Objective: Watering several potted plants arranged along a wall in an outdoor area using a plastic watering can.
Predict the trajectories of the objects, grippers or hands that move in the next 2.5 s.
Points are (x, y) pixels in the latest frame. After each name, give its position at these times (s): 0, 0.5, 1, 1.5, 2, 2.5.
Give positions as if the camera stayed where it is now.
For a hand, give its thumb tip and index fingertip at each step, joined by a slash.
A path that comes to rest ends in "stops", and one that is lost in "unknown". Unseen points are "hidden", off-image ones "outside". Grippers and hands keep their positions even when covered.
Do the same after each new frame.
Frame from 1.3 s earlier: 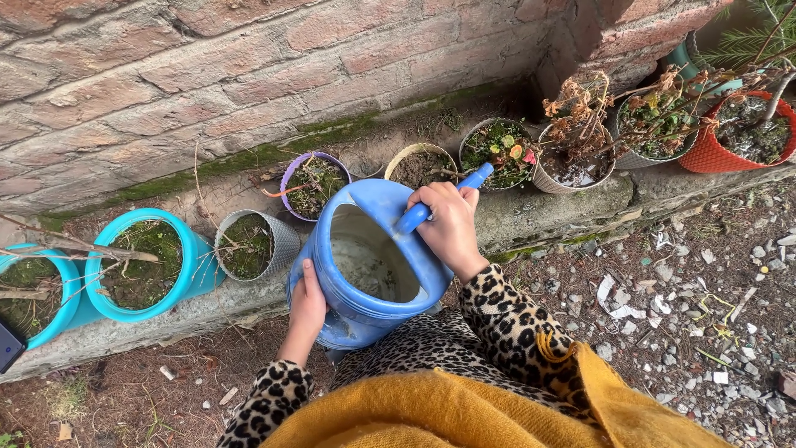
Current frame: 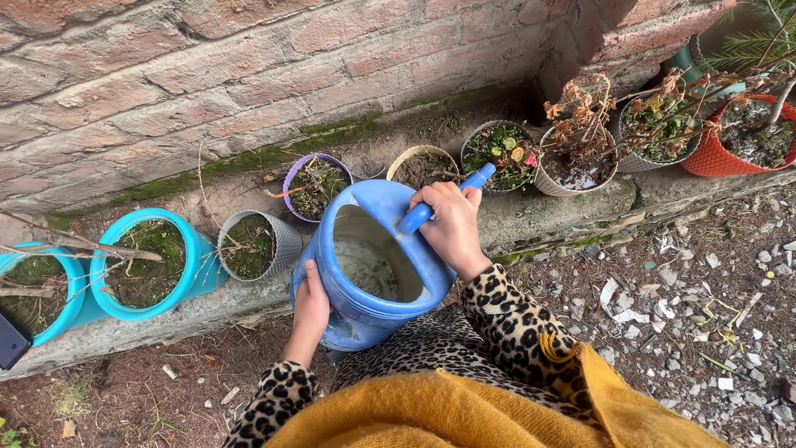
blue plastic watering can: (376, 263) (377, 265) (377, 265) (376, 265) (376, 266) (365, 275)
left hand: (309, 257)/(329, 283) (309, 258)/(330, 286) (309, 257)/(331, 284) (311, 258)/(331, 285) (310, 258)/(330, 285) (299, 278)/(320, 301)
right hand: (419, 216)/(414, 213) (420, 218)/(417, 214) (420, 218)/(417, 216) (419, 219)/(416, 215) (418, 218)/(416, 215) (399, 225)/(395, 224)

